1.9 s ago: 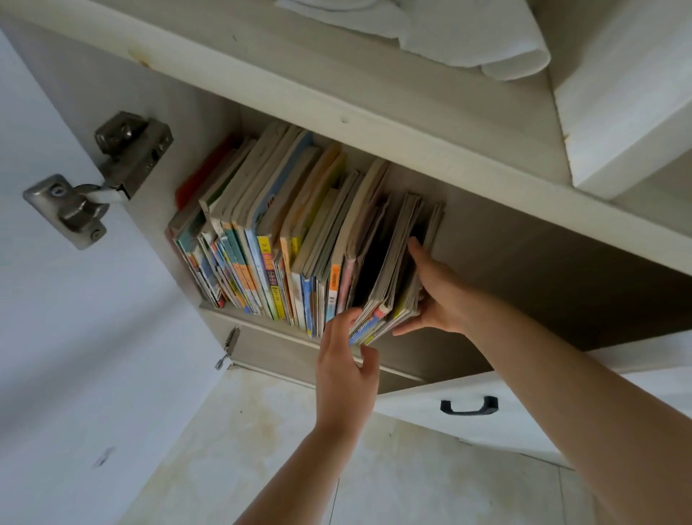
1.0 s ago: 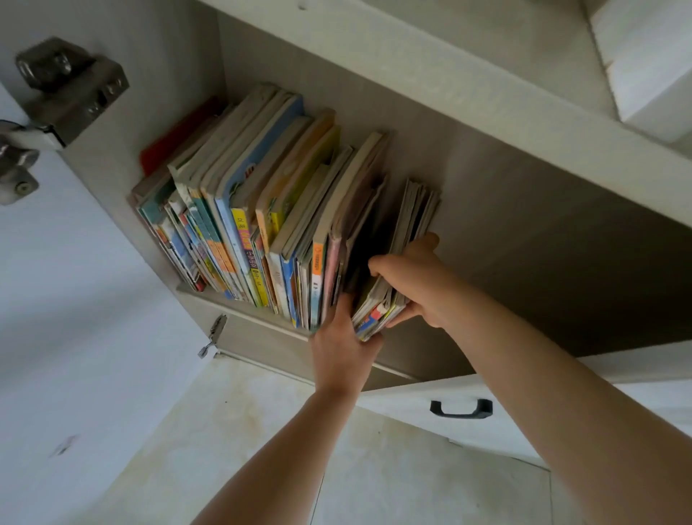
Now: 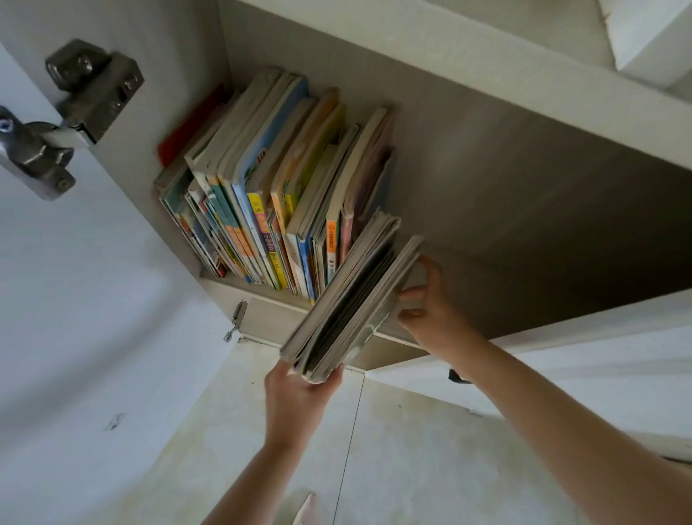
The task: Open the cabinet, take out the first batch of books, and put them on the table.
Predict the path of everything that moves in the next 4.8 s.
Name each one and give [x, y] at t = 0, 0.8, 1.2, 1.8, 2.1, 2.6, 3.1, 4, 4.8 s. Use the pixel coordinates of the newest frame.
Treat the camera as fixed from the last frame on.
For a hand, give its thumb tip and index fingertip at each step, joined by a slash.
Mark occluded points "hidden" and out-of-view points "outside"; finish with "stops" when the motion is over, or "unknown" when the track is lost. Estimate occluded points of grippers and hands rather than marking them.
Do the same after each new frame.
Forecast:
stack of books with green Warriors cover: [351, 298] [311, 337] outside hidden hidden hidden hidden hidden hidden
left hand: [339, 372]/[311, 386] [286, 411]/[277, 356] outside unknown
right hand: [388, 318]/[398, 265] [368, 357]/[368, 302] outside unknown

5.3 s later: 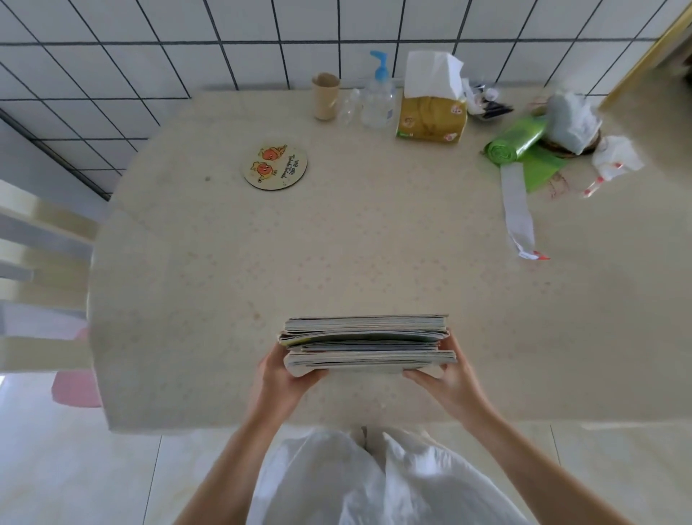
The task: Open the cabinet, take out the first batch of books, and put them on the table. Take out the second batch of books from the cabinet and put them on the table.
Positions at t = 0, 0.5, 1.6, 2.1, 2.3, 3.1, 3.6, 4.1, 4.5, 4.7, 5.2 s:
stack of books with green Warriors cover: [368, 344] [364, 320] [356, 284] [354, 282] [372, 294] [372, 294] [372, 294] hidden hidden hidden hidden
left hand: [329, 369]/[313, 335] [328, 351]/[309, 319] [330, 285]/[314, 277] [313, 284]/[295, 275] [314, 265]/[315, 257] [489, 512]/[504, 509] outside outside unknown
right hand: [401, 372]/[418, 330] [406, 343]/[416, 312] [387, 282]/[392, 288] [391, 287]/[399, 273] [405, 287]/[414, 267] outside outside unknown

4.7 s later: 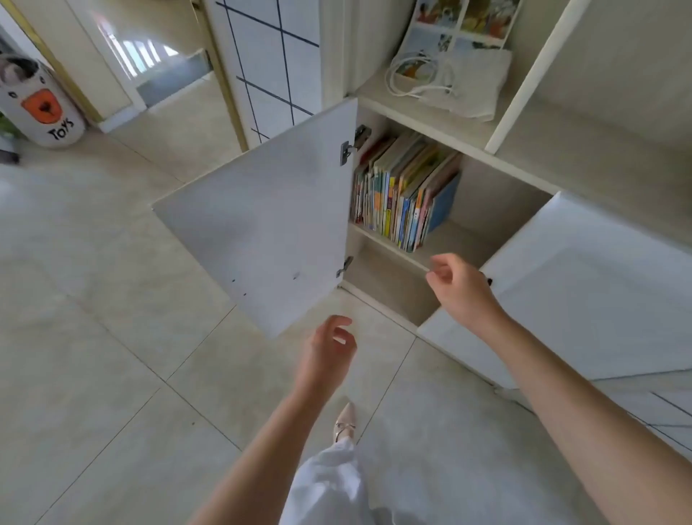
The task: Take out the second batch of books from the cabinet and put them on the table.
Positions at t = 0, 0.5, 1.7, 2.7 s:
left hand: [346, 339]/[354, 326] [395, 246]/[395, 235] [425, 218]/[412, 208] [435, 221]/[413, 206]
right hand: [428, 271]/[430, 258] [431, 205]/[429, 210] [427, 196]/[433, 193] [427, 196]/[431, 198]

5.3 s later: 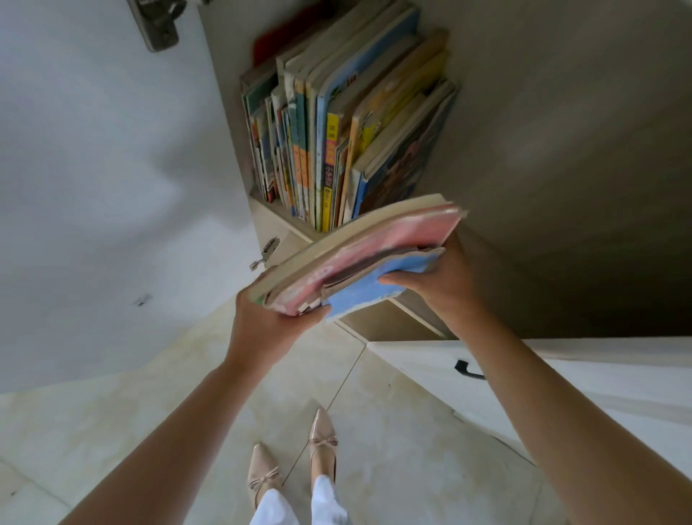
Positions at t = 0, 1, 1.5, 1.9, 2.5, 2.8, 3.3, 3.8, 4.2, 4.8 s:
stack of books with blue and red covers: [357, 262] outside hidden hidden hidden hidden hidden hidden hidden hidden
left hand: [328, 308]/[307, 273] outside unknown
right hand: [378, 272]/[414, 221] outside unknown

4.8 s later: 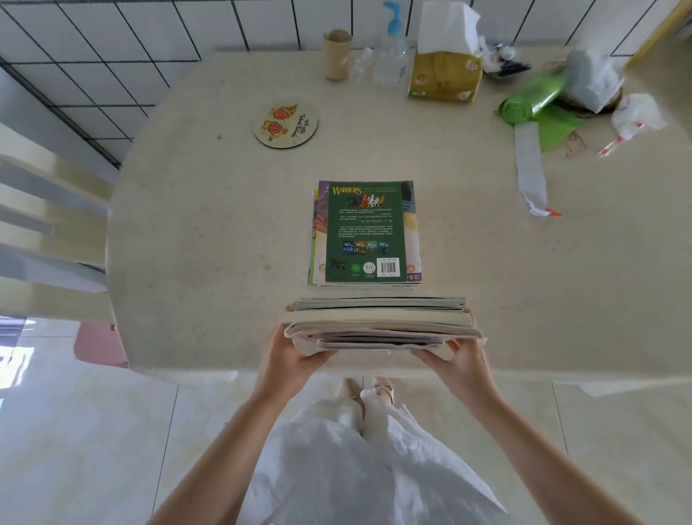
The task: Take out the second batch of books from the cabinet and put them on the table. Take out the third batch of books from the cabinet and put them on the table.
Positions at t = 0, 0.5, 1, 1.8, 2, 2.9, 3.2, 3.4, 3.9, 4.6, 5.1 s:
stack of books with blue and red covers: [381, 325] [382, 323] [384, 279] [371, 221] [367, 225] [365, 218] [366, 215] [361, 215] [361, 215] hidden hidden
left hand: [341, 343]/[322, 323] [336, 346]/[319, 323] [341, 314]/[324, 295] [342, 229]/[332, 236] [337, 234]/[329, 240] [335, 219]/[312, 224] [328, 216]/[313, 197] [347, 220]/[345, 203] [432, 380]/[454, 366] outside outside
right hand: [413, 354]/[436, 312] [413, 347]/[428, 319] [424, 307]/[435, 277] [404, 230]/[407, 232] [402, 235]/[404, 236] [403, 219]/[414, 222] [421, 228]/[435, 215] [439, 242]/[447, 222] [472, 436]/[484, 416] outside outside

